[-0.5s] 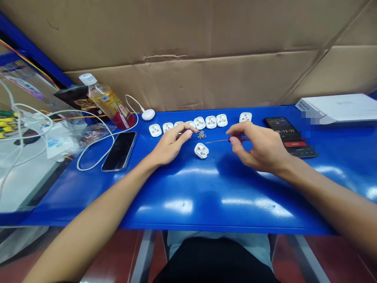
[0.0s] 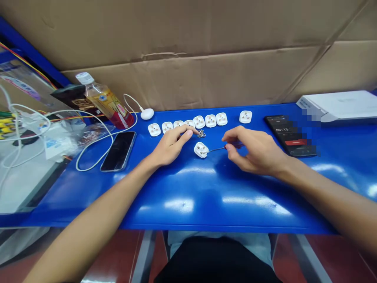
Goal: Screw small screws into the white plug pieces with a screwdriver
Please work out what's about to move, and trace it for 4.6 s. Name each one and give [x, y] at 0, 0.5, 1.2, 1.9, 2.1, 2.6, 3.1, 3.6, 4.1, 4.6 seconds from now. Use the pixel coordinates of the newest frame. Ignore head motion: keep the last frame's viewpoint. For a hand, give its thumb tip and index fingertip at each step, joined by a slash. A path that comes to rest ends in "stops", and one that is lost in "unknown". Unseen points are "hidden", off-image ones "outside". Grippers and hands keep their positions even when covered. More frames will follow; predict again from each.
red-handled screwdriver: [226, 148] [228, 132] [223, 131] [228, 142] [227, 143] [225, 145] [226, 145] [224, 147] stops
left hand: [195, 130]/[200, 135] [196, 133]/[198, 131] [197, 133]/[207, 135] [202, 156]/[203, 142] [202, 157]/[204, 142] [203, 158]/[205, 144] [206, 159]/[208, 145] stops
right hand: [228, 147]/[223, 144] [233, 132]/[227, 128] [227, 133]/[221, 132] [229, 142]/[228, 144] [227, 145]/[224, 146] [226, 145]/[224, 147] [224, 148]/[228, 148] [227, 151]/[214, 142] [226, 147]/[219, 137] [227, 146]/[223, 137]

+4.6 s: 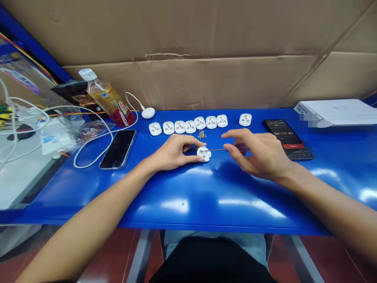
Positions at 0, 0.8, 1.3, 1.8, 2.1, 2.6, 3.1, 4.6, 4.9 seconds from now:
red-handled screwdriver: [227, 149] [227, 148] [227, 147] [227, 147] [226, 147] [229, 134] [223, 135] [247, 122] [245, 121]
white plug piece: [204, 154] [204, 153] [204, 152] [204, 152] [204, 153] [204, 152] [204, 152] [239, 123] [233, 120]
left hand: [207, 161]/[207, 148] [206, 160]/[207, 147] [206, 160]/[207, 147] [206, 160]/[207, 147] [206, 160]/[207, 147] [206, 160]/[206, 143] [202, 135]/[209, 138] [205, 147]/[205, 143] [206, 147]/[208, 143]
right hand: [227, 148]/[224, 138] [227, 147]/[223, 139] [230, 151]/[223, 140] [224, 147]/[224, 133] [226, 151]/[222, 139] [231, 136]/[230, 129] [225, 139]/[220, 132] [240, 128]/[238, 118] [236, 125]/[235, 113]

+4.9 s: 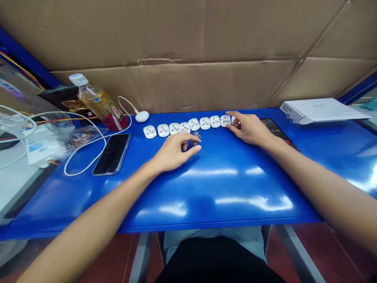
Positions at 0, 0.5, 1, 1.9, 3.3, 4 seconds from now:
red-handled screwdriver: [236, 121] [246, 122] [219, 138] [220, 139] stops
white plug piece: [234, 119] [239, 124] [189, 149] [190, 151] [197, 151] [198, 152]
left hand: [201, 147]/[202, 143] [196, 146]/[198, 141] [201, 158]/[200, 136] [191, 161]/[194, 148] [200, 160]/[201, 149] [201, 160]/[201, 149]
right hand: [228, 125]/[226, 114] [239, 129]/[240, 123] [220, 140]/[216, 140] [218, 133]/[223, 138] [217, 139]/[226, 145] [221, 147]/[213, 138]

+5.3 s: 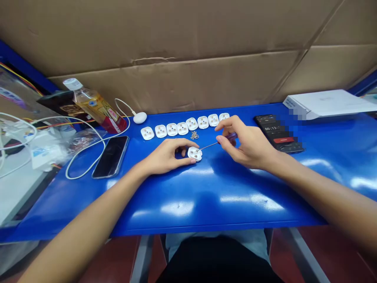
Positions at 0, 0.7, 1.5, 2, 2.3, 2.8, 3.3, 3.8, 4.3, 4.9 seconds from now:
red-handled screwdriver: [220, 141] [219, 142] [219, 142] [218, 132] [216, 132] [220, 129] [217, 143] [217, 142] [217, 143] [216, 147]
left hand: [199, 162]/[199, 149] [198, 162]/[200, 149] [198, 159]/[199, 148] [192, 138]/[195, 137] [191, 135]/[201, 138] [187, 131]/[196, 132] [197, 157]/[197, 145] [197, 159]/[197, 147] stops
right hand: [219, 140]/[217, 130] [220, 143]/[218, 138] [221, 147]/[213, 141] [222, 137]/[216, 133] [218, 138]/[213, 134] [224, 134]/[219, 129] [220, 149]/[215, 145] [223, 147]/[216, 144] [222, 147]/[217, 143] [217, 149]/[215, 149]

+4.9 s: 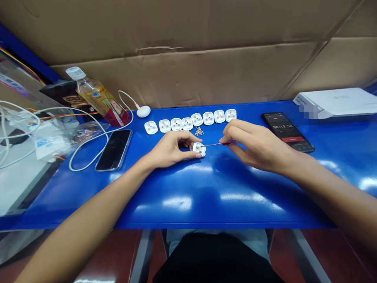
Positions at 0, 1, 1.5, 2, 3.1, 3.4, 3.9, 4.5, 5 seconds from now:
red-handled screwdriver: [223, 143] [225, 138] [225, 140] [224, 138] [227, 138] [226, 127] [223, 129] [233, 137] [228, 143]
left hand: [205, 157]/[204, 145] [205, 157]/[204, 143] [205, 157]/[204, 143] [205, 157]/[204, 143] [205, 157]/[205, 145] [205, 153]/[204, 140] [202, 129]/[208, 134] [207, 155]/[207, 135] [206, 159]/[205, 146]
right hand: [224, 145]/[222, 146] [227, 142]/[223, 130] [226, 137]/[224, 128] [227, 144]/[222, 132] [229, 136]/[229, 133] [229, 128]/[226, 123] [226, 131]/[221, 124] [239, 129]/[233, 135] [233, 138]/[228, 144]

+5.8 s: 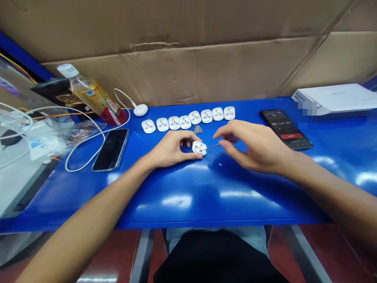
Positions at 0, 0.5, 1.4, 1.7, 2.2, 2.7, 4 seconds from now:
red-handled screwdriver: [223, 142] [223, 141] [224, 142] [224, 142] [224, 138] [227, 129] [229, 145]
left hand: [206, 158]/[203, 145] [204, 157]/[202, 144] [204, 157]/[202, 144] [204, 158]/[203, 144] [204, 158]/[203, 144] [203, 159]/[204, 138] [203, 150]/[205, 140]
right hand: [223, 144]/[216, 142] [224, 145]/[218, 134] [227, 143]/[221, 131] [226, 141]/[222, 133] [226, 144]/[221, 135] [231, 130]/[229, 128] [217, 148]/[209, 136]

